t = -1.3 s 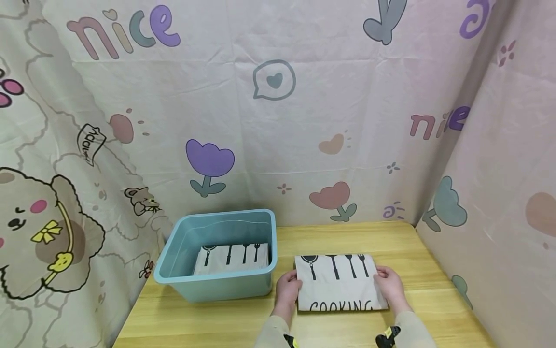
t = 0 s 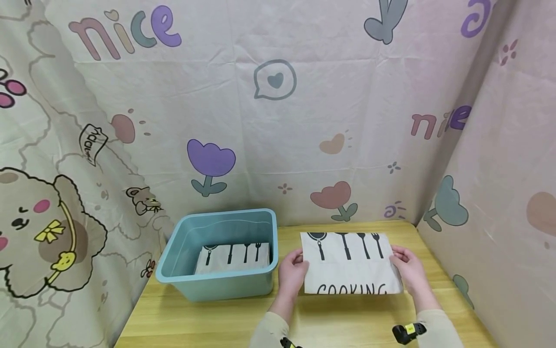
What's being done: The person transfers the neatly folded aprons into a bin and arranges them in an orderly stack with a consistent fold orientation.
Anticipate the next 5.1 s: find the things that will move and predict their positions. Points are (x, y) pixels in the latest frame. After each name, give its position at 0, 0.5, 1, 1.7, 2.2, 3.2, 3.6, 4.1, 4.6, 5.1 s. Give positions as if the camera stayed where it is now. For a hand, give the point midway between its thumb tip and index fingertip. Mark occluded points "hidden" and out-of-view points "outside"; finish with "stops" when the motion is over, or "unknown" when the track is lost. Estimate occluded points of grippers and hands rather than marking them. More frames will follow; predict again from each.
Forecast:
folded white apron with utensil print: (350, 263) (346, 254) (335, 250) (310, 245) (293, 243) (268, 239) (259, 236) (249, 236) (239, 234) (231, 235)
left hand: (300, 258) (295, 249) (282, 245) (256, 240) (240, 239) (214, 235) (204, 231) (191, 230) (183, 230) (175, 230)
right hand: (389, 255) (386, 247) (378, 241) (353, 234) (336, 233) (310, 228) (301, 224) (291, 222) (281, 221) (271, 222)

